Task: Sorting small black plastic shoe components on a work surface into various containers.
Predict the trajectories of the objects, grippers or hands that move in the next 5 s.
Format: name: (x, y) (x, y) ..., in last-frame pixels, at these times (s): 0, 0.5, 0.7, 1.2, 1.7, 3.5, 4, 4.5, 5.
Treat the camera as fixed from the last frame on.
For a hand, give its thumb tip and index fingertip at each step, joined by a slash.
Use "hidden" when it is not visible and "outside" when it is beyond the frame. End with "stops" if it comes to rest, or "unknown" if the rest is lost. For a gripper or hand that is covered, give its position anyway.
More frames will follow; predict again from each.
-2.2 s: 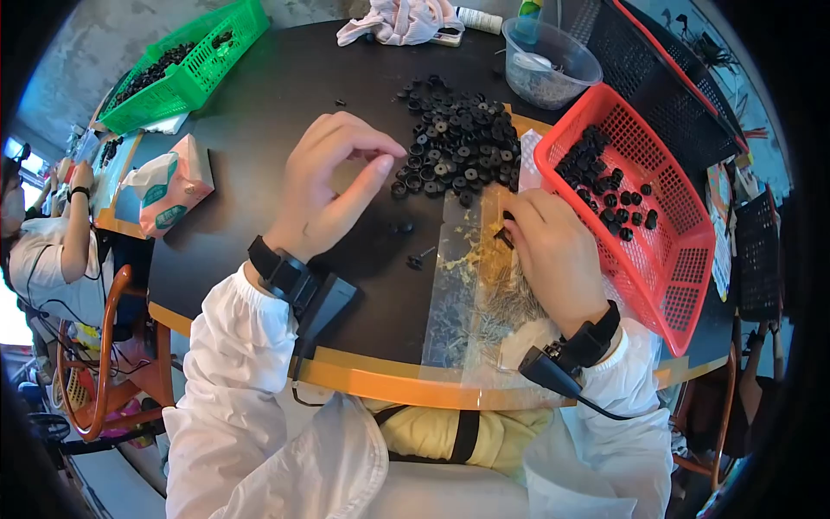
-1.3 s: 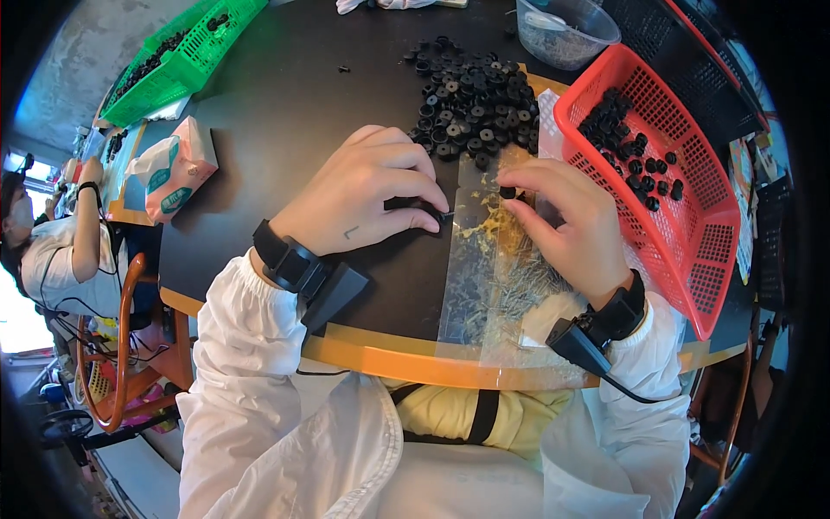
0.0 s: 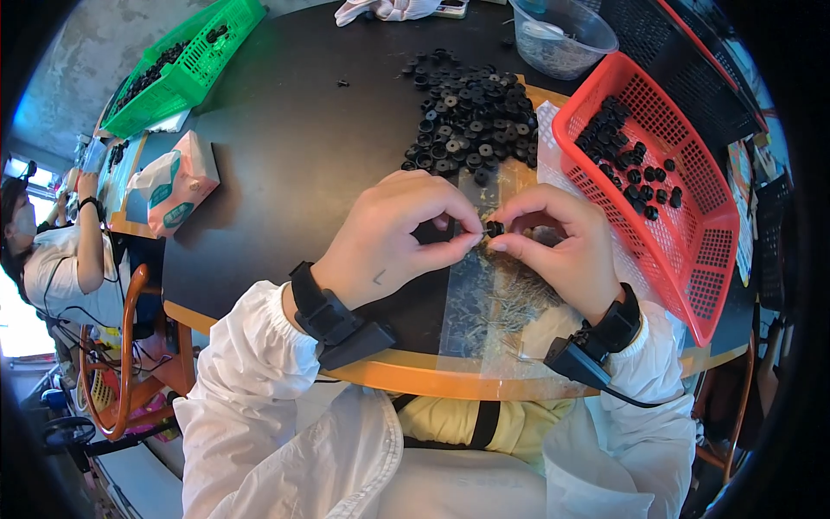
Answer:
small black plastic wheel: (494, 228) (504, 220) (507, 221) (497, 211) (493, 227) (486, 239) (486, 237) (484, 239) (489, 246)
small black plastic wheel: hidden hidden hidden (396, 146) (469, 227) (468, 242) (470, 246) (467, 239) (473, 241)
left hand: (464, 239)/(466, 228) (449, 212)/(451, 166) (403, 168)/(392, 138) (398, 162)/(392, 136) (464, 248)/(472, 206) (460, 256)/(464, 221) (470, 270)/(462, 223) (461, 256)/(456, 213) (468, 259)/(463, 218)
right hand: (494, 246)/(500, 220) (502, 238)/(505, 209) (505, 237)/(510, 210) (497, 224)/(504, 200) (493, 247)/(509, 217) (486, 260)/(494, 226) (492, 253)/(492, 225) (496, 251)/(490, 222) (495, 262)/(492, 230)

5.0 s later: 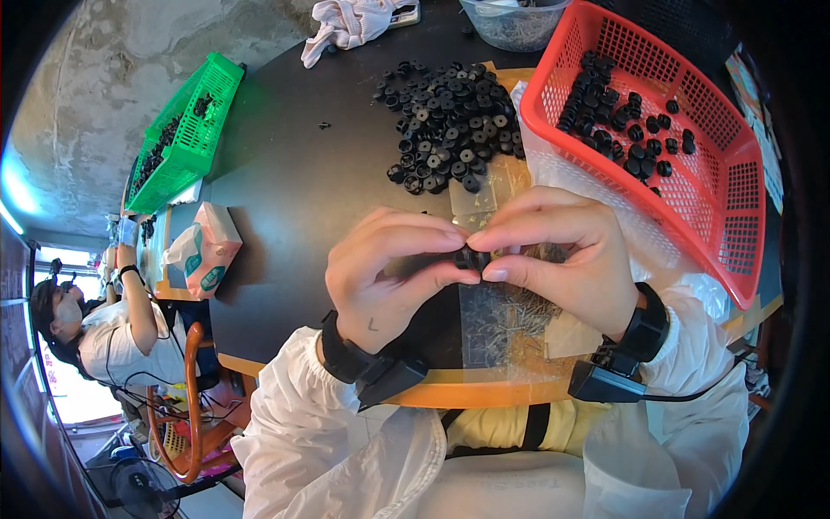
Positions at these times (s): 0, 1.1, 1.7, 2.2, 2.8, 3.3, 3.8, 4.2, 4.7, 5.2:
small black plastic wheel: (466, 258) (473, 264) (473, 266) (476, 271) (479, 271) hidden hidden hidden hidden hidden
left hand: (470, 274)/(450, 238) (491, 287)/(469, 216) (489, 290)/(477, 228) (490, 289)/(482, 231) (493, 290)/(484, 228) (487, 350)/(492, 241) (448, 242)/(461, 219) (414, 213)/(428, 198) (468, 202)/(471, 181) (495, 230)/(495, 192)
right hand: (492, 274)/(477, 245) (507, 256)/(473, 236) (514, 261)/(477, 245) (520, 269)/(479, 252) (513, 263)/(481, 249) (484, 355)/(475, 312) (624, 138)/(619, 99) (541, 240)/(528, 222) (530, 237)/(522, 229) (523, 232)/(517, 214)

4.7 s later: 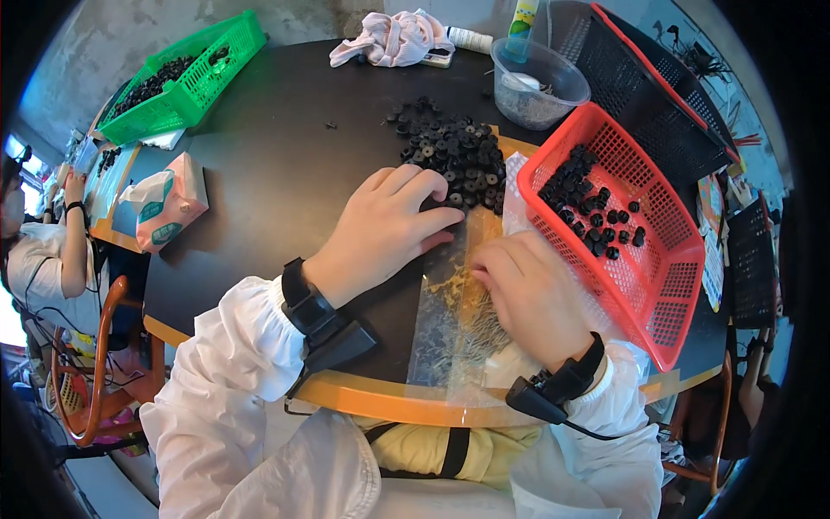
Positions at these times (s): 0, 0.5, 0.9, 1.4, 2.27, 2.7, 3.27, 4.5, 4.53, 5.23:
small black plastic wheel: hidden (470, 242) (477, 266) (480, 271) (478, 272) (485, 268) (477, 284) (477, 281) (477, 281) (475, 292)
small black plastic wheel: hidden hidden hidden hidden (387, 193) (423, 202) (461, 280) (464, 277) (464, 278) (465, 294)
left hand: (441, 236)/(452, 219) (464, 265)/(477, 234) (471, 287)/(476, 252) (469, 289)/(477, 235) (392, 202)/(380, 185) (420, 222)/(430, 193) (445, 299)/(460, 262) (451, 301)/(456, 260) (451, 300)/(456, 259) (456, 296)/(472, 278)
right hand: (490, 279)/(485, 271) (489, 272)/(489, 256) (492, 277)/(495, 262) (486, 288)/(487, 263) (473, 293)/(481, 255) (480, 287)/(489, 256) (470, 303)/(481, 274) (477, 302)/(482, 277) (477, 302)/(482, 278) (472, 311)/(460, 282)

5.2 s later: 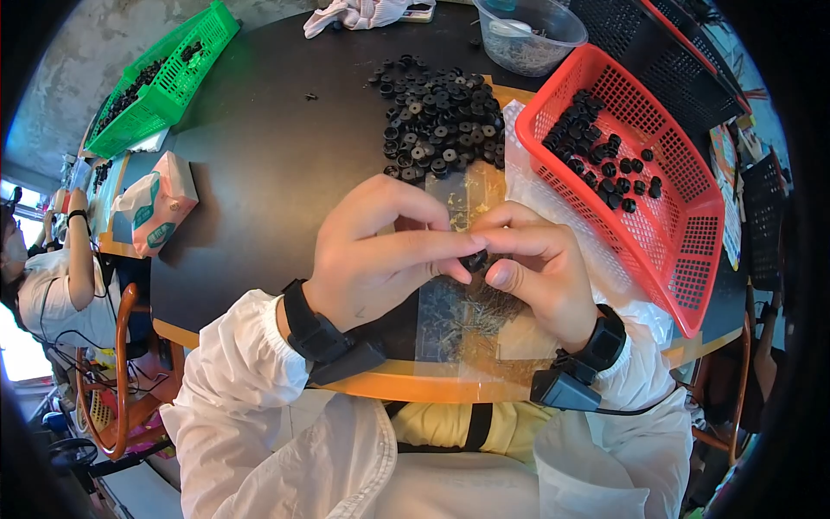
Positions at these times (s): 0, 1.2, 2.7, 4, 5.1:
small black plastic wheel: hidden hidden (454, 253) hidden (459, 210)
left hand: (460, 265)/(475, 244) (392, 180)/(380, 169) (448, 259)/(458, 245) (388, 159)/(383, 132) (406, 150)/(399, 132)
right hand: (478, 280)/(463, 249) (510, 234)/(492, 214) (496, 263)/(491, 252) (493, 248)/(480, 233) (468, 221)/(470, 198)

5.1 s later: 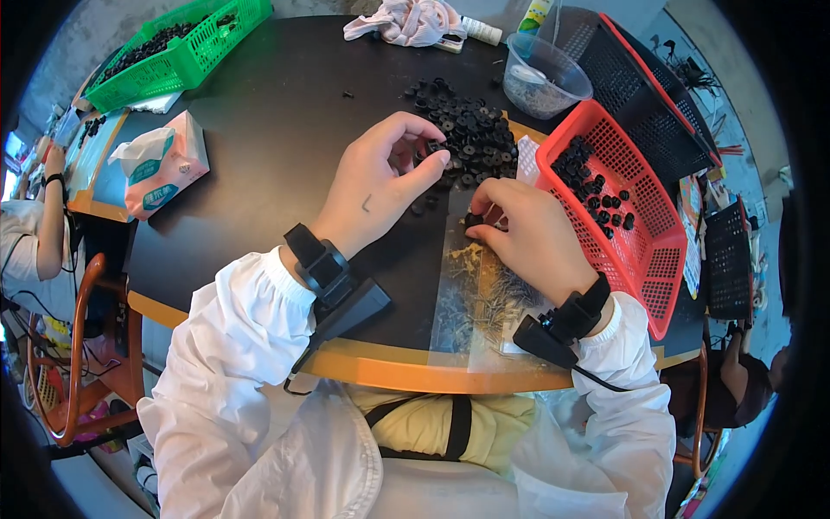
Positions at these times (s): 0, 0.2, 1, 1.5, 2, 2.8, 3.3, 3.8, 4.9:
small black plastic wheel: (472, 221) (468, 224) (483, 237) (516, 230) (517, 222) (504, 224) (500, 232) (514, 211) (495, 238)
thin metal pin: hidden hidden hidden hidden (491, 209) (496, 223) (496, 231) (505, 209) hidden
left hand: (444, 159)/(438, 143) (437, 153)/(432, 137) (452, 240)/(467, 216) (484, 254)/(492, 235) (477, 217)/(480, 199) (478, 229)/(483, 215) (479, 234)/(488, 221) (444, 239)/(448, 195) (474, 253)/(485, 220)
right hand: (478, 231)/(483, 211) (471, 235)/(479, 216) (503, 248)/(493, 223) (520, 242)/(522, 216) (515, 236)/(529, 206) (508, 242)/(506, 210) (502, 246)/(506, 217) (516, 229)/(516, 198) (498, 252)/(501, 228)

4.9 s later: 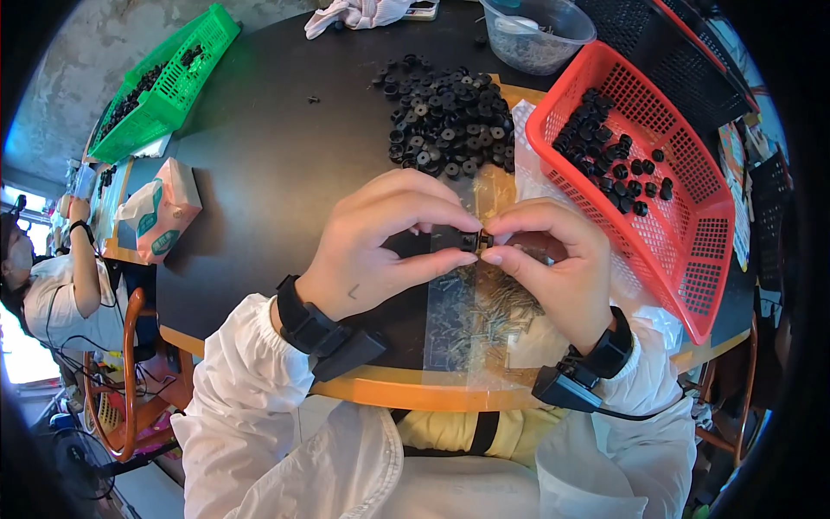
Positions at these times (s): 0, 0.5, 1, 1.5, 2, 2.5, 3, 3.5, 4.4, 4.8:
small black plastic wheel: (486, 240) (490, 243) (490, 250) (483, 275) (492, 282) hidden hidden hidden hidden hidden
small black plastic wheel: (468, 241) (473, 245) (475, 247) (472, 271) (486, 286) hidden hidden hidden hidden hidden
small black plastic wheel: (458, 219) (458, 219) (458, 219) (458, 219) (458, 219) (458, 219) (457, 230) (460, 240) (455, 216) (455, 214)
left hand: (462, 260)/(466, 223) (464, 263)/(463, 224) (466, 265)/(466, 230) (462, 281)/(474, 246) (477, 291)/(489, 270) (419, 190)/(418, 177) (446, 243)/(450, 213) (448, 249)/(453, 221) (447, 235)/(456, 206) (449, 231)/(460, 196)
right hand: (491, 257)/(492, 228) (491, 261)/(495, 232) (491, 268)/(498, 240) (481, 290)/(473, 247) (490, 301)/(476, 266) (528, 239)/(519, 191) (481, 249)/(480, 224) (483, 249)/(483, 218) (486, 258)/(490, 246) (495, 241)/(497, 226)

